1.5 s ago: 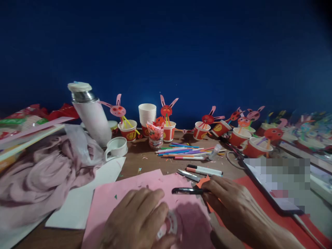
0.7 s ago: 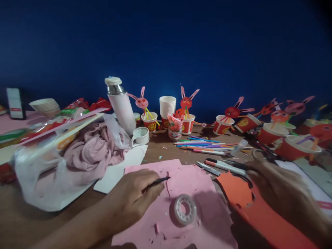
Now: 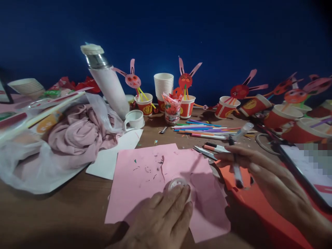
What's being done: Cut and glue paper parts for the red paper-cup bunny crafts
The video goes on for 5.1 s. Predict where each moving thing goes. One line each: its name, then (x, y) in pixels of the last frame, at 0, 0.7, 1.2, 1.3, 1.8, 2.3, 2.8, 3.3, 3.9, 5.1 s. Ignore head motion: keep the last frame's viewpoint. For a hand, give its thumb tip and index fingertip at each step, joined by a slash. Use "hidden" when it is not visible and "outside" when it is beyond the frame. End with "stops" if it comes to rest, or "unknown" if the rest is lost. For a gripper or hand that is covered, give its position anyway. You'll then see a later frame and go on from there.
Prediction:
black marker pen: (236, 165) (203, 150) (165, 159) (162, 161) (162, 157) (188, 153) (214, 180) (224, 214) outside outside
left hand: (184, 230)/(192, 207) (185, 216)/(189, 206) (181, 210)/(189, 202) (181, 210)/(190, 203) (183, 217)/(190, 203) (184, 221)/(191, 205) outside/(191, 208) (179, 228)/(193, 206) (173, 217)/(191, 200) (172, 192)/(191, 194)
right hand: (242, 163)/(227, 150) (198, 150)/(197, 165) (157, 163)/(165, 170) (155, 165)/(165, 173) (155, 161)/(165, 168) (181, 156)/(187, 167) (203, 178)/(198, 183) (210, 212)/(205, 211) (220, 232)/(206, 234) outside/(175, 240)

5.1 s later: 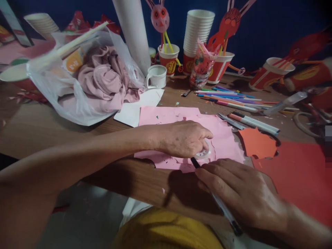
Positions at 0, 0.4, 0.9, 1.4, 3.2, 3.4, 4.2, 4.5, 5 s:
black marker pen: (217, 199) (200, 191) (221, 205) (255, 171) (215, 104) (245, 106) (242, 117) (244, 115) (244, 116)
clear tape roll: (202, 149) (202, 149) (200, 150) (206, 151) hidden (200, 148) (208, 147) (196, 123) (176, 96)
left hand: (197, 144)/(213, 149) (197, 144)/(214, 149) (197, 144)/(212, 150) (200, 153)/(201, 158) unknown
right hand: (208, 183)/(198, 176) (205, 177)/(187, 168) (211, 186)/(199, 180) (244, 168)/(231, 170) (206, 103)/(210, 125) (245, 100)/(232, 109) (248, 112)/(239, 116) (249, 111)/(239, 115) (241, 117)/(230, 114)

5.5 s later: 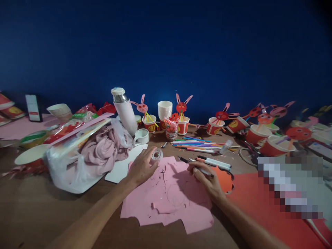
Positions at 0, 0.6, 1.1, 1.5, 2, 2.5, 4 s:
black marker pen: (197, 167) (195, 171) (204, 171) (202, 170) (197, 174) (198, 177) (178, 156)
black pen cap: (164, 145) (165, 145) (163, 154) (168, 167) (173, 171) (177, 175) (166, 153)
left hand: (156, 160)/(157, 148) (166, 147)/(163, 147) (161, 155)/(162, 153) (167, 166)/(166, 165) (171, 170)/(169, 169) (174, 175)/(172, 173) (160, 188)/(160, 182)
right hand: (194, 169)/(189, 166) (192, 174)/(186, 170) (204, 168)/(195, 170) (204, 168)/(201, 169) (198, 174)/(196, 175) (197, 176)/(194, 180) (181, 202)/(177, 184)

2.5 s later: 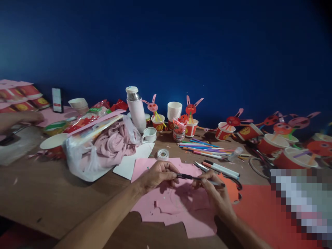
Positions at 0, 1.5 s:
black marker pen: (203, 181) (184, 158)
black pen cap: (182, 176) (173, 153)
jagged pink paper piece: (185, 194) (179, 190)
left hand: (179, 176)/(177, 173) (164, 186)/(165, 181)
right hand: (203, 179)/(200, 183) (184, 204)/(181, 185)

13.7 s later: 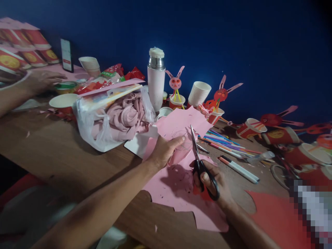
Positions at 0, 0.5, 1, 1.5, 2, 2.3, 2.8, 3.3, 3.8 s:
jagged pink paper piece: (182, 130) (182, 131) (184, 134) (185, 134) (186, 133) stops
left hand: (187, 135)/(184, 126) (186, 136)/(183, 121) (186, 139)/(186, 128) (187, 140)/(187, 129) (188, 141)/(189, 129) (188, 140)/(190, 130) (187, 141)/(191, 133) (187, 142)/(192, 132) (187, 142)/(191, 136)

